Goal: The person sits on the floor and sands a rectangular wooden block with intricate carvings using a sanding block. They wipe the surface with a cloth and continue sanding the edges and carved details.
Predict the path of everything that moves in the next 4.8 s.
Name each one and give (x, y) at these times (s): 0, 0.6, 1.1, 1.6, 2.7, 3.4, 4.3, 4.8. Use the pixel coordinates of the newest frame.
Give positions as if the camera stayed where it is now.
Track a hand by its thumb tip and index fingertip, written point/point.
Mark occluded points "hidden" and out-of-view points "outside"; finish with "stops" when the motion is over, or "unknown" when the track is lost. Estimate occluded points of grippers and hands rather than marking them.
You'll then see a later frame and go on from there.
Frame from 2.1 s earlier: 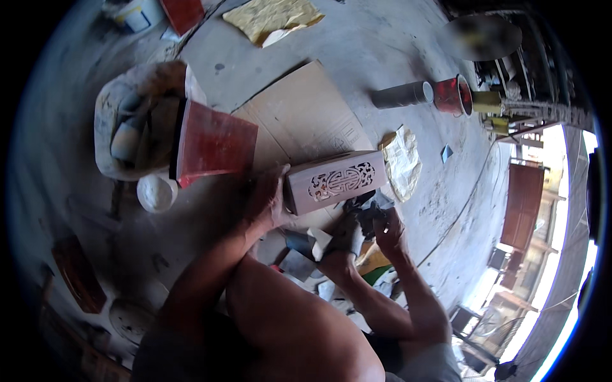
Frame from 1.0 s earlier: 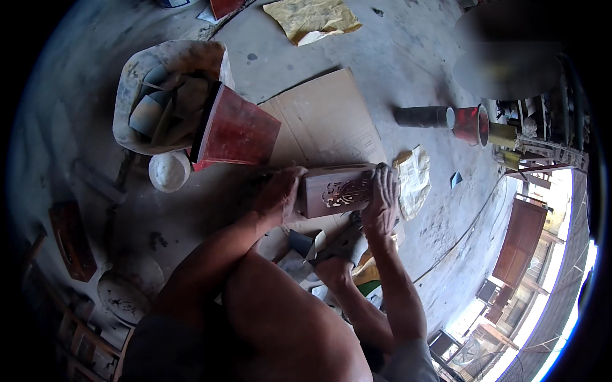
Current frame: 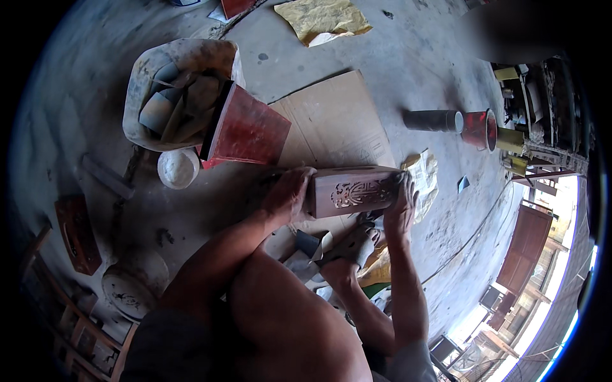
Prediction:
folded grey sanding pad: (403, 186) (400, 189) (389, 201) (391, 203) (357, 186) (332, 195) (345, 208) (379, 180)
right hand: (394, 200)/(402, 176) (399, 203)/(401, 179) (389, 216)/(394, 192) (376, 220)/(383, 201) (342, 207)/(335, 183) (332, 221)/(322, 200) (344, 228)/(339, 207) (363, 204)/(360, 180)

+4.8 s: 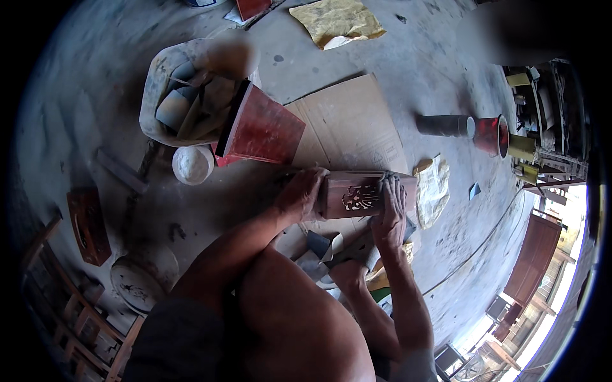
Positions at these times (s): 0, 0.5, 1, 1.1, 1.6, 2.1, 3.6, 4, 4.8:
folded grey sanding pad: (390, 183) (394, 183) (409, 180) (409, 193) (412, 185) (365, 187) (370, 210) (361, 194) (414, 200)
right hand: (374, 207)/(371, 182) (393, 196)/(396, 173) (404, 193)/(411, 173) (404, 200)/(412, 181) (400, 201)/(399, 178) (362, 208)/(357, 185) (357, 234)/(354, 212) (352, 221)/(345, 199) (407, 211)/(412, 194)

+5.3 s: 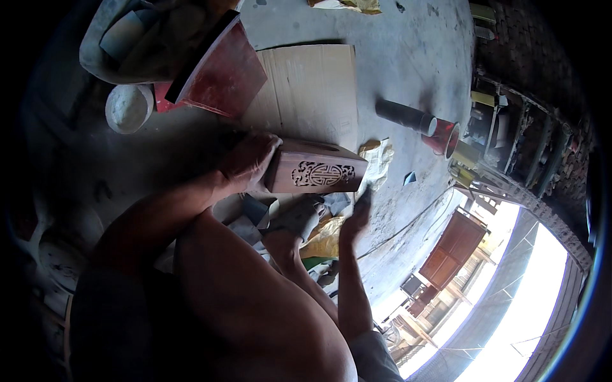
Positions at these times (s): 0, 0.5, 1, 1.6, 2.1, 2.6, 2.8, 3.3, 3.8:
folded grey sanding pad: (365, 199) (373, 183) (296, 155) (349, 203) (254, 214) (254, 218) (254, 219) stops
left hand: (266, 177)/(276, 140) (266, 176)/(279, 140) (276, 163)/(280, 151) (266, 181)/(280, 140) (265, 179)/(279, 139) (265, 179)/(277, 139) (261, 181)/(277, 141) (255, 186)/(272, 142) (256, 185)/(274, 138)
right hand: (355, 206)/(366, 192) (362, 186)/(370, 174) (291, 175)/(289, 149) (357, 205)/(363, 192) (264, 229)/(262, 213) (202, 184)/(192, 165) (128, 141)/(123, 134) (104, 123)/(104, 108) (162, 146)/(158, 131)

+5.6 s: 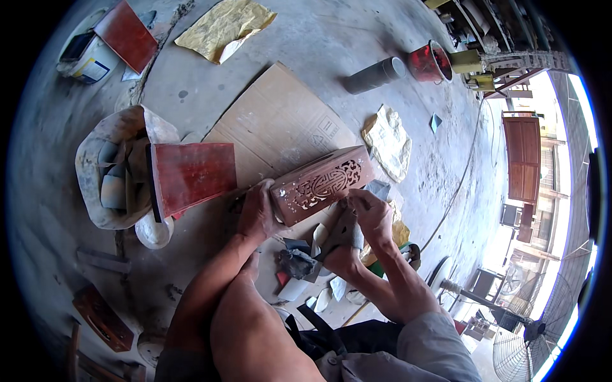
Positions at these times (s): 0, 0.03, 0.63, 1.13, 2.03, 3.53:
carved wooden box: (322, 185) (322, 185) (320, 186) (319, 185) (317, 184) (310, 195)
crumpled yellow sheet: (397, 232) (397, 232) (397, 232) (397, 232) (384, 230) (348, 180)
left hand: (288, 221)/(271, 179) (288, 221)/(271, 179) (287, 216)/(275, 188) (289, 219)/(270, 181) (284, 223)/(266, 181) (299, 200)/(295, 188)
right hand: (355, 197)/(352, 190) (356, 197)/(353, 190) (339, 170)/(337, 162) (375, 160)/(375, 150) (377, 229)/(382, 233) (354, 140)/(369, 121)

